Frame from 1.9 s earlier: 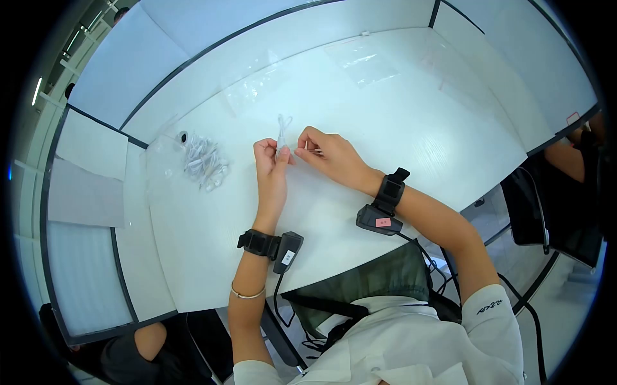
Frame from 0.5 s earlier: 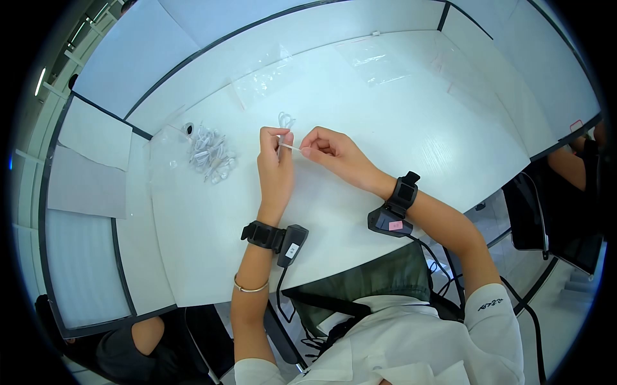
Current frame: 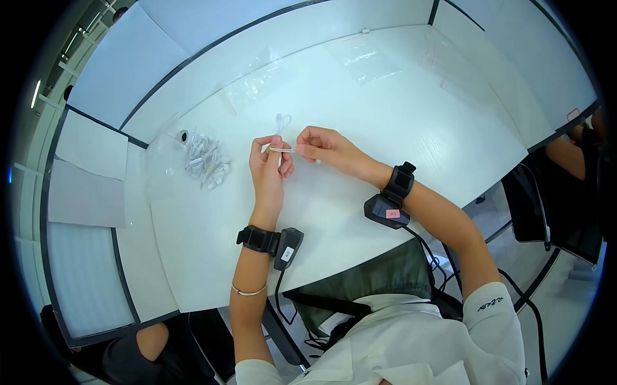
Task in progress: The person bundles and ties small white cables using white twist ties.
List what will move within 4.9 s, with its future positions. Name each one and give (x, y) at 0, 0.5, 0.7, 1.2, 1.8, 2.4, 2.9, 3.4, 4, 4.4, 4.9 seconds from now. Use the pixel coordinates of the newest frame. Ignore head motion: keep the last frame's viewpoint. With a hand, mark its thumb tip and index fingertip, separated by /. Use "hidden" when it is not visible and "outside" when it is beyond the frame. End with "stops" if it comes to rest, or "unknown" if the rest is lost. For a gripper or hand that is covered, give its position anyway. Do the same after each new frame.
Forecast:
white wired earphones bundle: (281, 143) (280, 146) (279, 147) (304, 151) (309, 151) (301, 148) (296, 145) (301, 145) (298, 141) (297, 144) (296, 146)
left hand: (277, 136)/(277, 140) (275, 142)/(275, 140) (273, 140)/(272, 142) (295, 153)/(292, 157) (316, 165)/(305, 155) (303, 156)/(300, 152) (300, 146)/(294, 155) (296, 143)/(297, 147) (293, 140)/(293, 143) (291, 140)/(291, 147) (290, 140)/(290, 150)
right hand: (299, 151)/(302, 152) (300, 155)/(301, 153) (299, 159)/(298, 157) (307, 147)/(302, 151) (310, 158)/(305, 155) (304, 161)/(293, 141) (308, 157)/(301, 134) (307, 144)/(306, 142) (305, 134)/(304, 138) (302, 145)/(302, 143) (299, 156)/(301, 143)

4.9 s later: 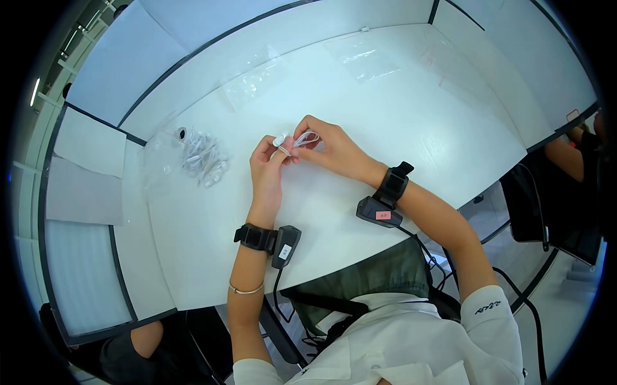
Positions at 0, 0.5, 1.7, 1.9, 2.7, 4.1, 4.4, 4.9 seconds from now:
left hand: (288, 138)/(288, 147) (291, 136)/(289, 144) (284, 134)/(286, 139) (282, 140)/(283, 140) (285, 142)/(289, 141) (287, 138)/(296, 137) (283, 138)/(292, 136) (281, 141)/(285, 143)
right hand: (296, 153)/(299, 141) (297, 146)/(302, 137) (293, 154)/(292, 128) (292, 152)/(293, 143) (296, 149)/(300, 144) (296, 147)/(299, 138) (295, 147)/(297, 137) (295, 145)/(292, 139)

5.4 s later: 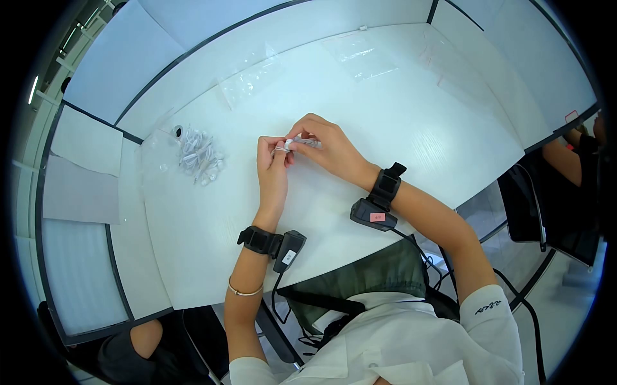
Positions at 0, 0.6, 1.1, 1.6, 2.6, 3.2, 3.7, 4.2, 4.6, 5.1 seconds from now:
right hand: (295, 146)/(293, 140) (297, 144)/(296, 136) (298, 142)/(298, 134) (296, 150)/(292, 138) (298, 149)/(291, 139) (299, 148)/(291, 140) (299, 144)/(292, 139) (301, 140)/(297, 137) (302, 140)/(296, 137) (307, 135)/(291, 132)

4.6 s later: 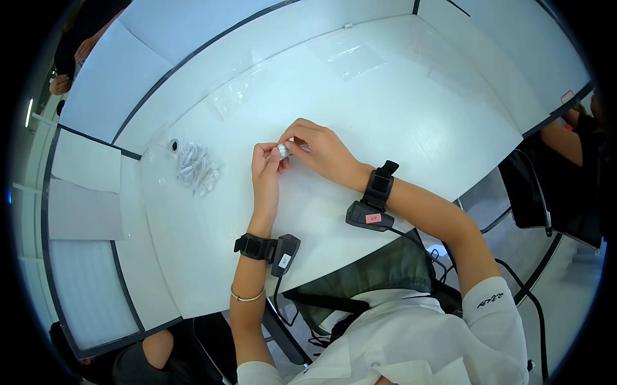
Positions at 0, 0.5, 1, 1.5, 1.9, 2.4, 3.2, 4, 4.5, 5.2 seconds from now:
right hand: (292, 145)/(286, 143) (297, 139)/(281, 138) (289, 141)/(285, 137) (288, 145)/(283, 140) (283, 155)/(282, 141) (287, 154)/(278, 140) (286, 153)/(275, 141) (287, 157)/(276, 144) (286, 157)/(280, 146) (283, 150)/(283, 145)

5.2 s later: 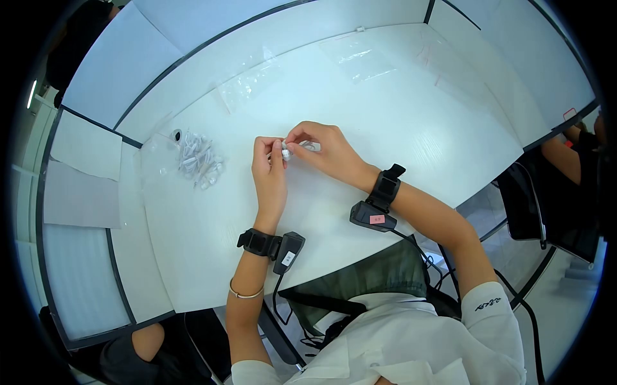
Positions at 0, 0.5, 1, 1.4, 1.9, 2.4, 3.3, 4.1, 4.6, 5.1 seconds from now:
right hand: (293, 147)/(292, 142) (296, 142)/(299, 132) (298, 140)/(309, 134) (298, 139)/(308, 133) (299, 139)/(298, 136) (295, 142)/(291, 140) (296, 150)/(289, 145) (294, 157)/(289, 138) stops

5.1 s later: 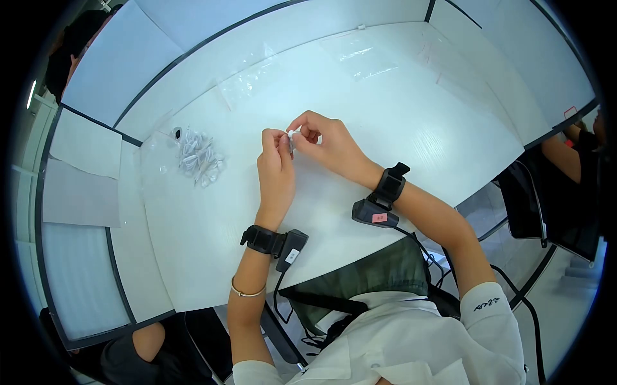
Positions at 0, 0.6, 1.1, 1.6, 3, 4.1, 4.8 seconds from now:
white wired earphones bundle: (291, 139) (295, 140) (290, 142) (286, 143) (281, 141) (275, 140) (284, 128)
left hand: (284, 137)/(285, 140) (286, 137)/(290, 142) (278, 138)/(283, 138) (276, 135)/(282, 139) (266, 135)/(273, 137) (262, 136)/(267, 139) (281, 135)/(273, 132)
right hand: (297, 139)/(294, 133) (299, 131)/(291, 130) (305, 140)/(299, 134) (298, 149)/(292, 141) (306, 139)/(303, 126) (295, 150)/(297, 151) (293, 144)/(295, 127)

